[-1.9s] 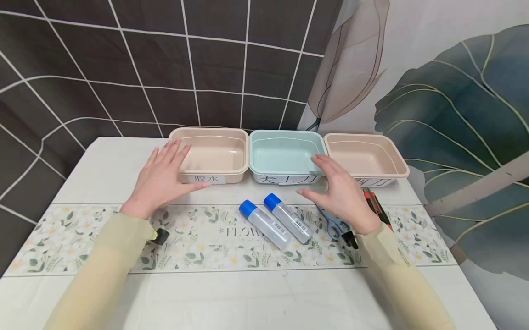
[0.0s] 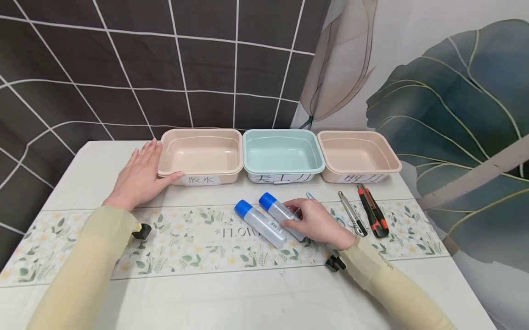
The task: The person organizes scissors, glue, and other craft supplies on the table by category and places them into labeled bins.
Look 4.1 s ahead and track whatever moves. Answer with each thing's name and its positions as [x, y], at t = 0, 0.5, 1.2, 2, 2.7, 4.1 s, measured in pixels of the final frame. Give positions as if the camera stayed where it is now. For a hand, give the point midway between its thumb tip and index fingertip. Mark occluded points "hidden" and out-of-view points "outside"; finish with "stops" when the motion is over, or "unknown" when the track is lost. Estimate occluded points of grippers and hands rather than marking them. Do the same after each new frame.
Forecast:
clear glue bottle with blue cap: [282, 216] [282, 199] [266, 164] [205, 135] [202, 153] [208, 153]
right hand: [285, 215] [287, 201] [270, 166] [209, 137] [205, 148] [236, 129]

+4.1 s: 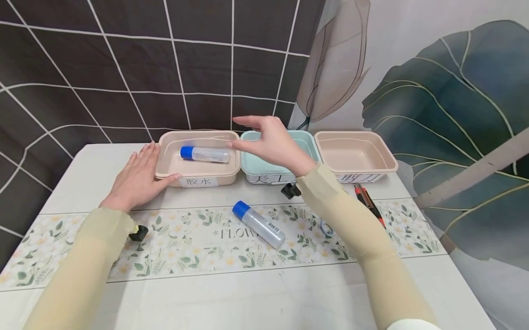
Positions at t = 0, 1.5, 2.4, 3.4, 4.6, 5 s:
clear glue bottle with blue cap: [259, 225] [259, 225] [258, 224] [252, 211] [232, 147] [219, 135]
right hand: [233, 131] [264, 213] [262, 229] [260, 215] [243, 151] [231, 140]

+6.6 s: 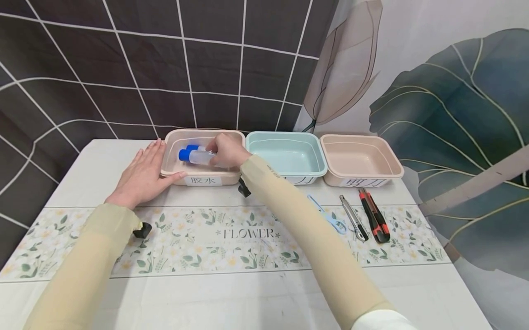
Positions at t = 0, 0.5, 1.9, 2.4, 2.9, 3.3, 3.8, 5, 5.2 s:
clear glue bottle with blue cap: [203, 158] [198, 167] stops
right hand: [211, 155] [205, 143] [236, 143] [257, 151] [282, 157] [296, 161] [313, 165] [358, 179] [360, 188]

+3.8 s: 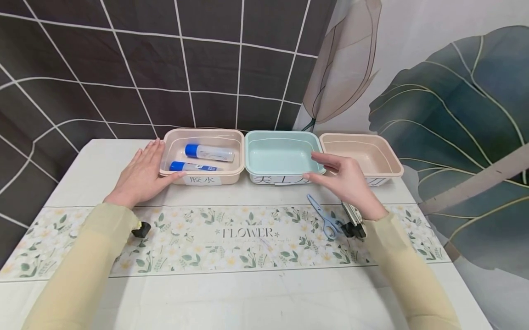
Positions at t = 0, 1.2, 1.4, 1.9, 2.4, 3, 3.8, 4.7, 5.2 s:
slim silver utility knife: [351, 214] [351, 214] [351, 214] [351, 214] [353, 216] [353, 216] [349, 202] [342, 177] [328, 151]
right hand: [312, 164] [357, 178] [359, 187] [358, 206] [356, 214] [357, 215] [356, 206] [351, 181] [336, 155]

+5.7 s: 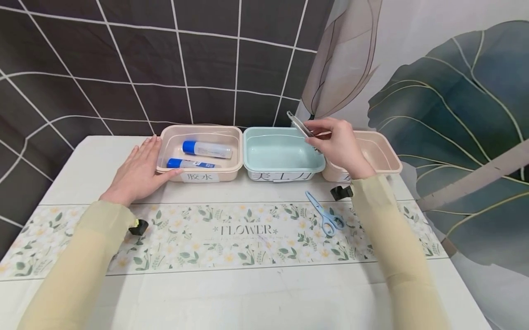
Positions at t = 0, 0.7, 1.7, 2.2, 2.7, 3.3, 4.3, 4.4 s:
slim silver utility knife: [302, 127] [284, 139] [276, 159] stops
right hand: [309, 133] [288, 140] [281, 151] [284, 143] [294, 135] [314, 139] [350, 177] [353, 179]

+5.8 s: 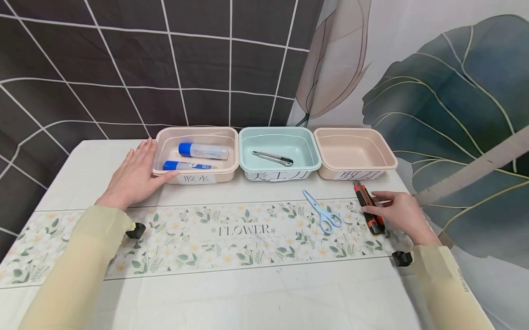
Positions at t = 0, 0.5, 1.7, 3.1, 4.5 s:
red and black utility knife: [369, 208] [369, 208] [364, 206] [327, 185] [292, 139]
right hand: [371, 202] [370, 203] [365, 201] [330, 181] [296, 137]

